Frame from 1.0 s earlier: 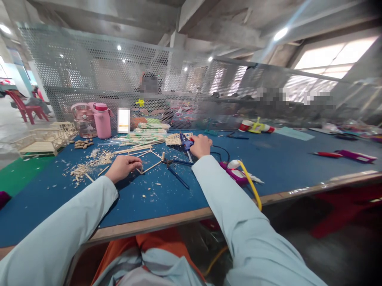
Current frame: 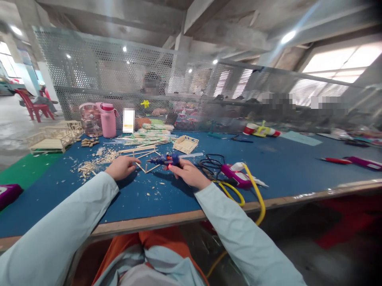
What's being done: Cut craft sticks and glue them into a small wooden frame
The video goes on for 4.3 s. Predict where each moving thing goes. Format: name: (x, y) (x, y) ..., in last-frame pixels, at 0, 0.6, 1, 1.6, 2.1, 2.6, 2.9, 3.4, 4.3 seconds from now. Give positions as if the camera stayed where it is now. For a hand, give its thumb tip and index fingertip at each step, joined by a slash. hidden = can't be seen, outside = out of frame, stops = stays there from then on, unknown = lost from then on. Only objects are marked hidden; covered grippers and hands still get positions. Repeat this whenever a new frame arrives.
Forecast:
blue hot glue gun: (168, 160) (168, 151) (168, 146) (174, 145) (181, 151) (181, 149) (181, 155) (182, 155) (183, 152)
small wooden stick frame: (147, 161) (151, 160) (151, 160) (151, 158) (150, 146) (158, 158) (150, 147) stops
left hand: (137, 166)/(142, 165) (150, 165)/(149, 162) (156, 173)/(158, 170) (137, 163)/(140, 163) (140, 155)/(140, 157) (143, 154)/(144, 157) stops
right hand: (170, 165)/(168, 168) (176, 160)/(171, 146) (174, 154)/(171, 141) (170, 150)/(169, 154) (175, 154)/(174, 155) (180, 157)/(172, 157) (182, 161)/(175, 164) (183, 161)/(179, 166) (185, 160)/(180, 166)

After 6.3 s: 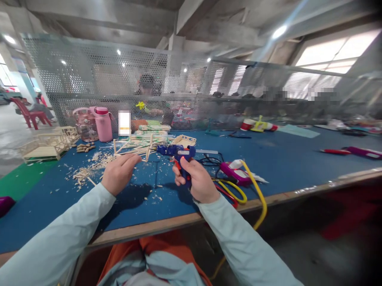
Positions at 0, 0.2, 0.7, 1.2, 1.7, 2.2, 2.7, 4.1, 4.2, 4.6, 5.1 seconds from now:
blue hot glue gun: (178, 153) (173, 159) (190, 140) (191, 150) stops
small wooden stick frame: (133, 150) (134, 150) (140, 152) (140, 156) (142, 163) (142, 165) stops
left hand: (132, 161)/(141, 160) (132, 162)/(142, 161) (136, 161)/(142, 162) (138, 160)/(143, 161) (112, 139)/(121, 146) (132, 152)/(133, 147) (117, 150)/(119, 150) (140, 171)/(140, 158) (141, 171)/(139, 157) (140, 171)/(140, 157) (141, 171)/(141, 163)
right hand: (180, 157)/(179, 170) (175, 163)/(176, 173) (194, 144)/(192, 139) (157, 166)/(153, 166) (151, 162)/(145, 158) (130, 162)/(129, 157) (145, 158)/(148, 159) (143, 173)/(143, 171) (143, 173)/(142, 171) (141, 174)/(141, 173) (142, 173)/(139, 172)

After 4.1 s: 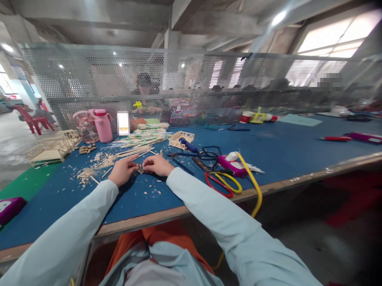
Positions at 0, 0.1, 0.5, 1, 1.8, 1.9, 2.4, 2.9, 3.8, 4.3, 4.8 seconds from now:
small wooden stick frame: (143, 163) (143, 163) (143, 163) (143, 163) (143, 162) (143, 163) (142, 164) (142, 163) (139, 150) (130, 145) (141, 150)
left hand: (140, 168)/(139, 156) (141, 168)/(139, 156) (140, 168)/(140, 156) (141, 168)/(141, 161) (137, 169)/(139, 172) (138, 169)/(139, 173) (131, 166)/(138, 164) (126, 161)/(133, 162) (141, 157)/(142, 153) (132, 152)/(134, 150) (139, 158)/(142, 154)
right hand: (143, 170)/(143, 168) (143, 170)/(142, 168) (142, 171)/(141, 170) (142, 170)/(139, 169) (148, 170)/(145, 171) (147, 169)/(144, 169) (146, 167)/(137, 169) (149, 162)/(142, 158) (144, 154)/(142, 155) (153, 149)/(158, 137) (145, 155)/(144, 143)

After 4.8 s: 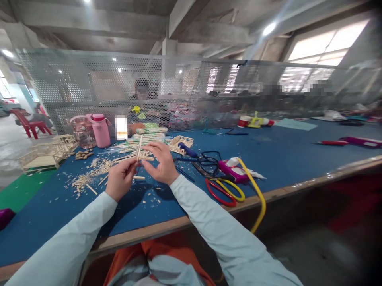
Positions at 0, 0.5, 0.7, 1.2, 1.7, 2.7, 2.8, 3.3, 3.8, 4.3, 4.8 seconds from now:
small wooden stick frame: (139, 156) (136, 156) (136, 155) (142, 150) (142, 150) (143, 172) (141, 170) (144, 169) stops
left hand: (137, 164)/(140, 160) (138, 165)/(141, 162) (139, 165)/(141, 162) (128, 153)/(129, 154) (132, 155)/(132, 156) (133, 178)/(136, 180) (134, 177)/(135, 180) (134, 179)/(135, 179) (141, 182)/(143, 183) (141, 182)/(142, 184) (142, 176)/(143, 169)
right hand: (144, 161)/(142, 149) (142, 159)/(141, 155) (143, 160)/(139, 152) (163, 143)/(159, 149) (164, 138)/(159, 141) (147, 179)/(142, 179) (149, 173)/(142, 174) (149, 180)/(147, 177) (147, 182)/(144, 181) (145, 183)/(144, 182) (148, 182)/(145, 179)

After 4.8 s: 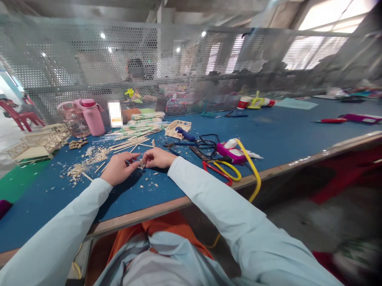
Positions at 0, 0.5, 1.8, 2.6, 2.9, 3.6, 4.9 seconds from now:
small wooden stick frame: (141, 154) (140, 154) (134, 156) (139, 154) (132, 144) (118, 122) (114, 117)
left hand: (139, 162)/(140, 156) (139, 159)/(142, 153) (110, 143)/(109, 148) (131, 165)/(132, 166) (128, 152)/(130, 153) (107, 135)/(109, 135) (105, 133)/(105, 132)
right hand: (146, 167)/(143, 165) (145, 163)/(141, 160) (145, 157)/(138, 156) (166, 139)/(163, 133) (157, 188)/(164, 167) (131, 150)/(135, 145) (99, 164)/(102, 151)

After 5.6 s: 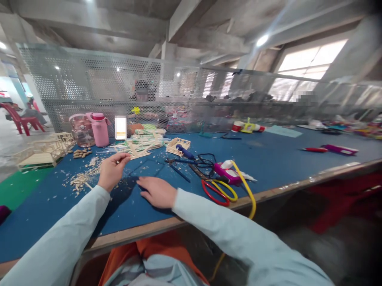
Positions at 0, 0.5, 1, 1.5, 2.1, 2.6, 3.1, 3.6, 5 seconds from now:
small wooden stick frame: (136, 149) (149, 168) (146, 168) stops
left hand: (129, 157)/(130, 157) (134, 173)/(138, 173) (139, 185)/(136, 182) (132, 189)/(133, 174) (135, 170)/(132, 169) (135, 171)/(131, 171) (135, 172)/(131, 171) (125, 157)/(124, 160) (125, 169)/(129, 168)
right hand: (140, 193)/(134, 183) (182, 167)/(179, 167) (183, 165)/(177, 164) (164, 156)/(158, 154) (165, 159)/(160, 157) (159, 162)/(160, 162) (159, 168)/(159, 164) (166, 154)/(167, 150) (170, 157)/(168, 159)

